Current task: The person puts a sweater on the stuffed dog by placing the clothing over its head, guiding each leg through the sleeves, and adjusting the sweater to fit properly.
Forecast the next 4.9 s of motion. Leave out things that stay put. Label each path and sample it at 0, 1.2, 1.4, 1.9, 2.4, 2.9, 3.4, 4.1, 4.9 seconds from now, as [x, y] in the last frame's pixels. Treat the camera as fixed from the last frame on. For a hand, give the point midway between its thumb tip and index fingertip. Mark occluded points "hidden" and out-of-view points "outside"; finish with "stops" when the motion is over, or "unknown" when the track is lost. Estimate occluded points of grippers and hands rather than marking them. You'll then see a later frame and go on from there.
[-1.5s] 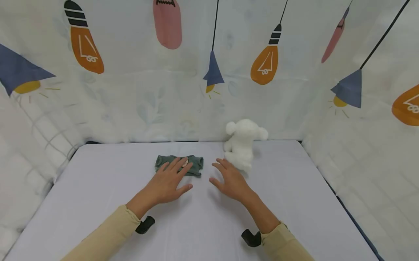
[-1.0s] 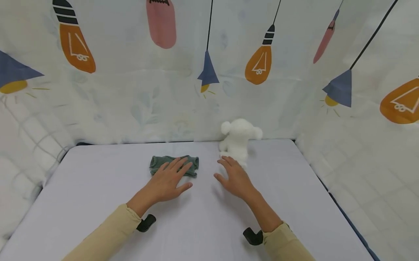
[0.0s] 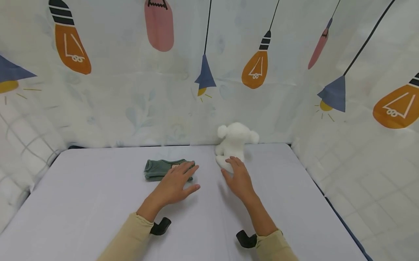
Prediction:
white stuffed dog: [234, 144] [233, 146] [233, 145] [231, 146] [225, 150] [218, 150] [215, 149] [213, 154] [218, 153]
left hand: [192, 178] [197, 177] [196, 178] [198, 179] [195, 175] [188, 166] [189, 163] [192, 163] [207, 175]
right hand: [217, 166] [231, 161] [231, 160] [228, 160] [226, 162] [220, 162] [216, 161] [207, 163] [210, 155]

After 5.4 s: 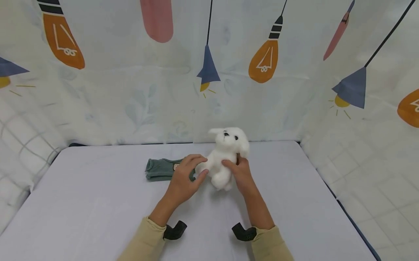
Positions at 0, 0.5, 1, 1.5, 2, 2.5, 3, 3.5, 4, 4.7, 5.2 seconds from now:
small green sweater: [168, 169] [168, 169] [168, 169] [168, 169] [168, 169] [168, 169] [176, 168] [177, 172] [177, 175] [181, 178] [186, 183]
left hand: [201, 168] [198, 163] [202, 165] [202, 166] [180, 161] [172, 166] [171, 168] [169, 170] [165, 170] [172, 170] [181, 176]
right hand: [218, 157] [214, 159] [212, 162] [216, 164] [223, 167] [221, 165] [238, 157] [237, 154] [221, 162] [189, 175] [185, 183]

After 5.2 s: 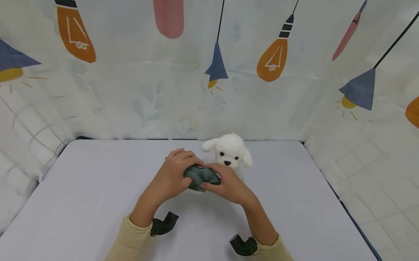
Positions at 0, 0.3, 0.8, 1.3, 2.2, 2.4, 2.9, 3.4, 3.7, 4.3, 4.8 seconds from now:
small green sweater: [200, 177] [205, 174] [208, 177] [211, 172] [205, 171] [205, 173] [219, 167] [222, 167] [220, 169] [222, 171] [235, 161]
left hand: [188, 171] [200, 177] [201, 187] [190, 174] [189, 167] [190, 170] [201, 190] [203, 188] [201, 169] [210, 170] [224, 157]
right hand: [191, 178] [203, 175] [207, 172] [212, 174] [205, 159] [203, 166] [216, 160] [217, 159] [214, 163] [217, 165] [231, 155]

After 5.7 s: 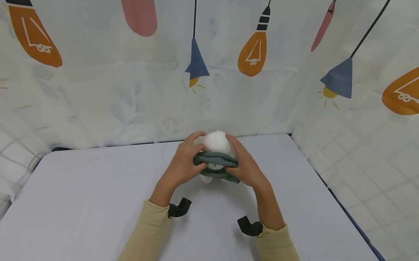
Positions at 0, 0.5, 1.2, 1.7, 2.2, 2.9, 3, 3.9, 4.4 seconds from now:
white stuffed dog: [217, 151] [216, 153] [215, 155] [218, 165] [219, 172] [220, 173] [220, 173] [220, 165] [220, 165]
small green sweater: [216, 164] [215, 162] [216, 163] [219, 167] [220, 160] [220, 158] [220, 158] [210, 176] [208, 173]
left hand: [200, 159] [198, 151] [193, 151] [197, 161] [202, 161] [202, 161] [202, 162] [201, 167] [203, 172]
right hand: [220, 153] [220, 152] [222, 152] [225, 160] [230, 166] [224, 160] [224, 160] [225, 159] [224, 170]

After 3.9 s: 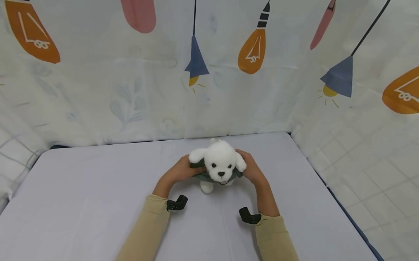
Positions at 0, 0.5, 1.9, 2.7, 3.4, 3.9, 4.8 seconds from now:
white stuffed dog: [219, 164] [219, 163] [214, 155] [218, 165] [225, 164] stops
small green sweater: [209, 175] [206, 172] [216, 152] [211, 150] [216, 150] stops
left hand: [200, 165] [201, 171] [197, 160] [197, 163] [199, 156] [201, 160] [201, 156]
right hand: [223, 158] [222, 169] [221, 151] [213, 154] [223, 156] [217, 162] [213, 168]

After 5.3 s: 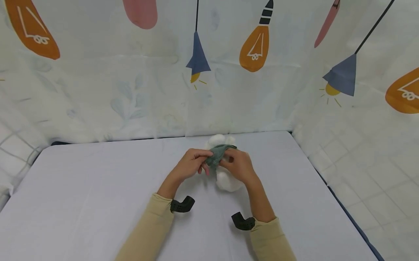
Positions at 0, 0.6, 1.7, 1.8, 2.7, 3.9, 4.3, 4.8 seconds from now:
white stuffed dog: [226, 165] [225, 165] [223, 164] [223, 164] [222, 163] [214, 162] [210, 163] [210, 166]
small green sweater: [219, 154] [220, 155] [220, 156] [220, 156] [220, 154] [210, 152] stops
left hand: [205, 156] [208, 159] [205, 162] [205, 162] [204, 158] [196, 163] [202, 159] [206, 166]
right hand: [216, 164] [216, 160] [221, 161] [221, 161] [221, 157] [220, 148] [213, 150] [210, 152]

